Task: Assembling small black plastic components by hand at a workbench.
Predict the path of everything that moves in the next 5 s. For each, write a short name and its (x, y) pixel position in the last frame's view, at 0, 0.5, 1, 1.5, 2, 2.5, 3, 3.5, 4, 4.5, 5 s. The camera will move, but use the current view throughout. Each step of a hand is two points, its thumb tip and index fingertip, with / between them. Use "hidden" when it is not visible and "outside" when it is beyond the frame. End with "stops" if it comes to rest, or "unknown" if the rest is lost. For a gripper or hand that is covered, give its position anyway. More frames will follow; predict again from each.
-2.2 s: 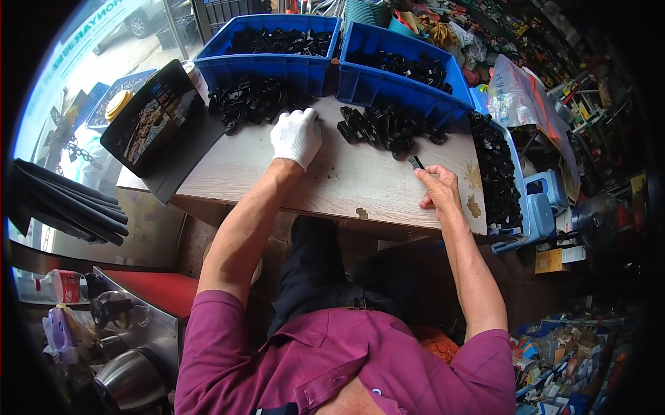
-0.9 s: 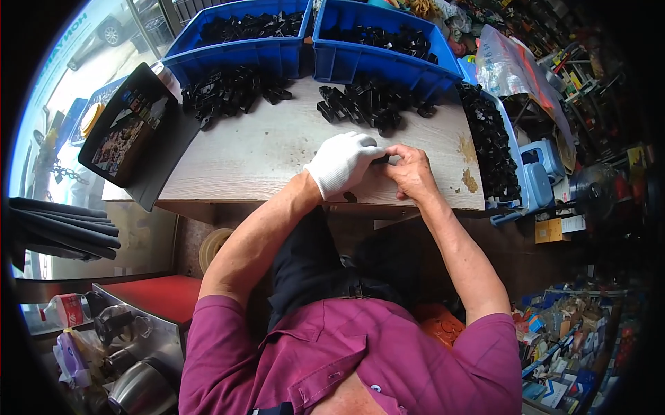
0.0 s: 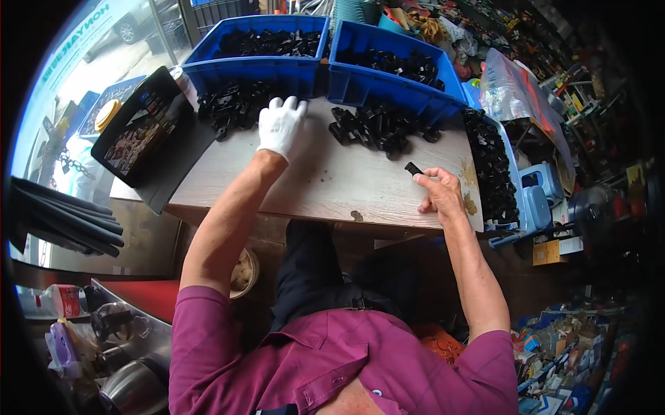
black plastic shell: (431, 135) (431, 135) (432, 131) (428, 142) (412, 168) (411, 180) (406, 180) (402, 173) (461, 141) hidden hidden
black plastic insert: hidden hidden (317, 130) (323, 132) (326, 137) (403, 180) hidden hidden hidden hidden hidden
black plastic insert: hidden hidden hidden hidden hidden (290, 133) (290, 133) (299, 138) (309, 144) (325, 151) (322, 150)
left hand: (295, 123)/(301, 113) (305, 137)/(315, 126) (310, 131)/(314, 123) (320, 132)/(316, 126) (318, 142)/(325, 134) (389, 182)/(401, 174) (388, 188)/(399, 177) (298, 134)/(305, 125) (309, 144)/(315, 137) (318, 156)/(320, 151) (318, 156)/(322, 143)
right hand: (416, 174)/(421, 173) (457, 141)/(466, 134) (429, 140)/(433, 126) (425, 149)/(433, 148) (408, 177)/(416, 175) (395, 185)/(398, 178) (397, 188)/(398, 180) (396, 182)/(403, 176) (458, 144)/(461, 149) (393, 146)/(398, 153) (390, 162)/(395, 165)

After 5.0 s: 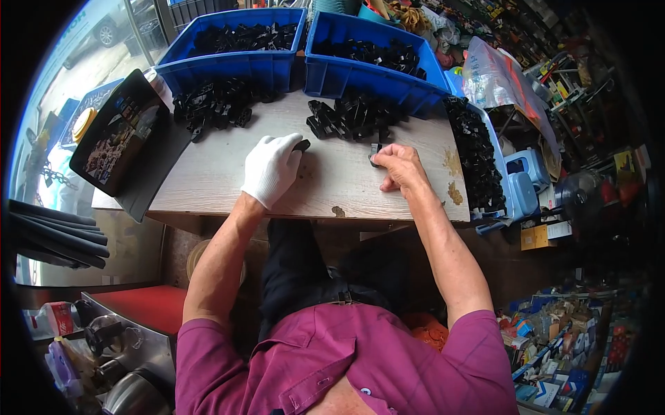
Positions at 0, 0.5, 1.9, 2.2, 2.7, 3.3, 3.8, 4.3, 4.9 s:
black plastic insert: (301, 145) (331, 154) (363, 167) hidden hidden hidden hidden hidden hidden
black plastic shell: (375, 157) (359, 158) (367, 167) (356, 162) (366, 156) (449, 133) hidden hidden hidden
black plastic insert: hidden hidden (244, 117) (244, 117) (244, 117) hidden hidden (270, 120) (344, 149)
black plastic shell: hidden hidden hidden hidden hidden hidden (395, 139) (392, 150) (356, 152)
left hand: (297, 151)/(301, 137) (325, 161)/(327, 144) (348, 177)/(359, 165) (317, 140)/(331, 122) (323, 132)/(327, 126) (275, 135)/(286, 126) (263, 129)/(275, 112) (262, 124)/(270, 115) (338, 152)/(343, 138)
right hand: (373, 154)/(378, 157) (362, 170)/(369, 159) (364, 176)/(363, 166) (361, 172)/(366, 164) (369, 164)/(376, 162) (448, 136)/(453, 140) (385, 139)/(395, 133) (392, 147)/(396, 147) (350, 162)/(355, 150)

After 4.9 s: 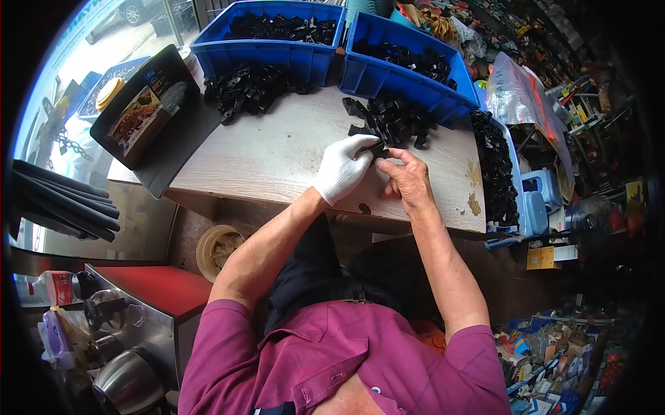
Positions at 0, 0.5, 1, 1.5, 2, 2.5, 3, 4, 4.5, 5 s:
black plastic shell: (382, 154) (385, 159) (390, 169) (390, 168) (375, 166) (448, 152) hidden hidden hidden hidden
black plastic insert: (359, 131) (359, 131) (359, 131) (359, 131) (359, 131) (359, 131) hidden hidden (291, 106) (284, 101)
left hand: (366, 151)/(372, 138) (369, 159)/(380, 148) (372, 176)/(383, 165) (367, 186)/(382, 165) (362, 172)/(375, 151) (351, 155)/(349, 121) (381, 147)/(384, 123) (332, 116)/(334, 101) (282, 113)/(283, 110) (284, 107)/(283, 101)
right hand: (377, 162)/(382, 151) (379, 170)/(380, 158) (384, 176)/(379, 165) (381, 176)/(377, 163) (372, 171)/(375, 163) (447, 153)/(450, 159) (451, 145)/(453, 152) (432, 166)/(434, 165) (424, 171)/(431, 169) (422, 175)/(428, 170)

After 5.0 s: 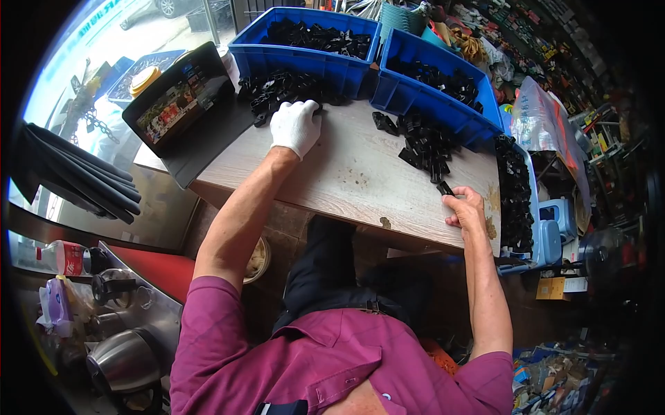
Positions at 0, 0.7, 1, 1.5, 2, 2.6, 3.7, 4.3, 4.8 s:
black plastic insert: (317, 109) (333, 127) (387, 162) hidden hidden hidden hidden hidden hidden
black plastic shell: (445, 189) (440, 193) (421, 192) (431, 199) (421, 195) (425, 192) hidden hidden hidden
black plastic insert: hidden hidden hidden hidden hidden hidden (368, 143) (374, 154) (389, 166)
left hand: (316, 115)/(315, 109) (327, 130)/(331, 121) (380, 166)/(387, 157) (415, 197)/(432, 191) (402, 177)/(414, 165) (348, 120)/(351, 117) (362, 144)/(354, 144) (365, 155)/(372, 148) (381, 170)/(388, 161)
right hand: (444, 195)/(450, 191) (438, 199)/(443, 196) (420, 200)/(425, 194) (423, 204)/(422, 192) (419, 202)/(423, 195) (422, 198)/(427, 195) (441, 167)/(443, 169) (440, 184)/(447, 180) (435, 182)/(442, 181)

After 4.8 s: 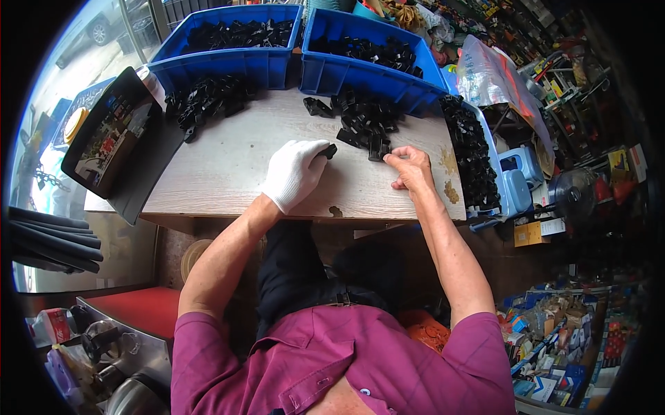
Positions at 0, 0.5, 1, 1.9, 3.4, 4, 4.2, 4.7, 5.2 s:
black plastic shell: (386, 149) (383, 147) (384, 148) (384, 151) (379, 175) (366, 169) (368, 168) hidden hidden
black plastic insert: hidden hidden hidden hidden hidden hidden hidden (240, 143) (260, 125)
left hand: (322, 157)/(327, 146) (322, 158)/(326, 146) (322, 158)/(325, 147) (321, 157)/(326, 146) (360, 185)/(374, 169) (200, 130)/(194, 121) (199, 131)/(201, 122) (233, 145)/(241, 134) (251, 127)/(246, 130)
right hand: (383, 156)/(391, 154) (381, 154)/(390, 151) (381, 151)/(390, 151) (381, 155)/(390, 152) (373, 182)/(370, 170) (366, 178)/(369, 171) (366, 176)/(372, 170) (447, 138)/(449, 140) (392, 159)/(399, 143)

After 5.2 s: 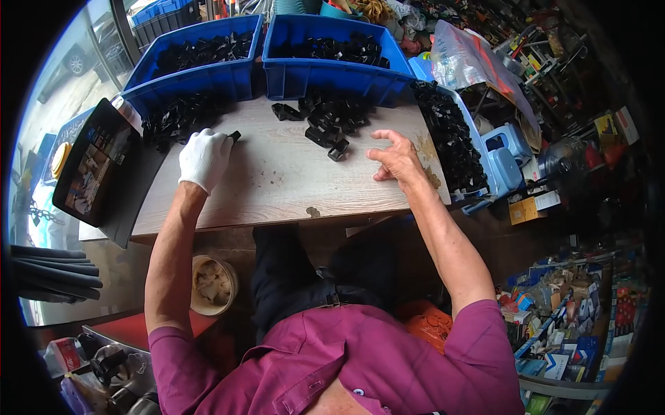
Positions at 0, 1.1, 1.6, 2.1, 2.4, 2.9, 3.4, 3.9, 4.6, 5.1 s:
black plastic insert: (234, 137) (245, 138) (293, 152) (327, 162) (329, 162) hidden hidden hidden hidden hidden
black plastic shell: (338, 150) (327, 154) (320, 161) (329, 160) (330, 159) (331, 162) (326, 157) (339, 154) stops
black plastic insert: hidden hidden hidden hidden hidden hidden hidden hidden (209, 131) (219, 148)
left hand: (225, 140)/(222, 143) (242, 138)/(242, 139) (285, 158)/(292, 146) (318, 160)/(331, 151) (319, 161)/(330, 152) (320, 175)/(329, 161) (174, 142)/(173, 127) (194, 143)/(194, 128) (206, 135)/(204, 129) (212, 153)/(211, 144)
right hand: (367, 153)/(373, 136) (333, 163)/(338, 149) (332, 170)/(335, 158) (338, 169)/(336, 161) (339, 170)/(338, 163) (336, 171)/(334, 162) (326, 168)/(333, 159) (331, 163)/(340, 156) (342, 161)/(349, 155) (343, 158)/(350, 155)

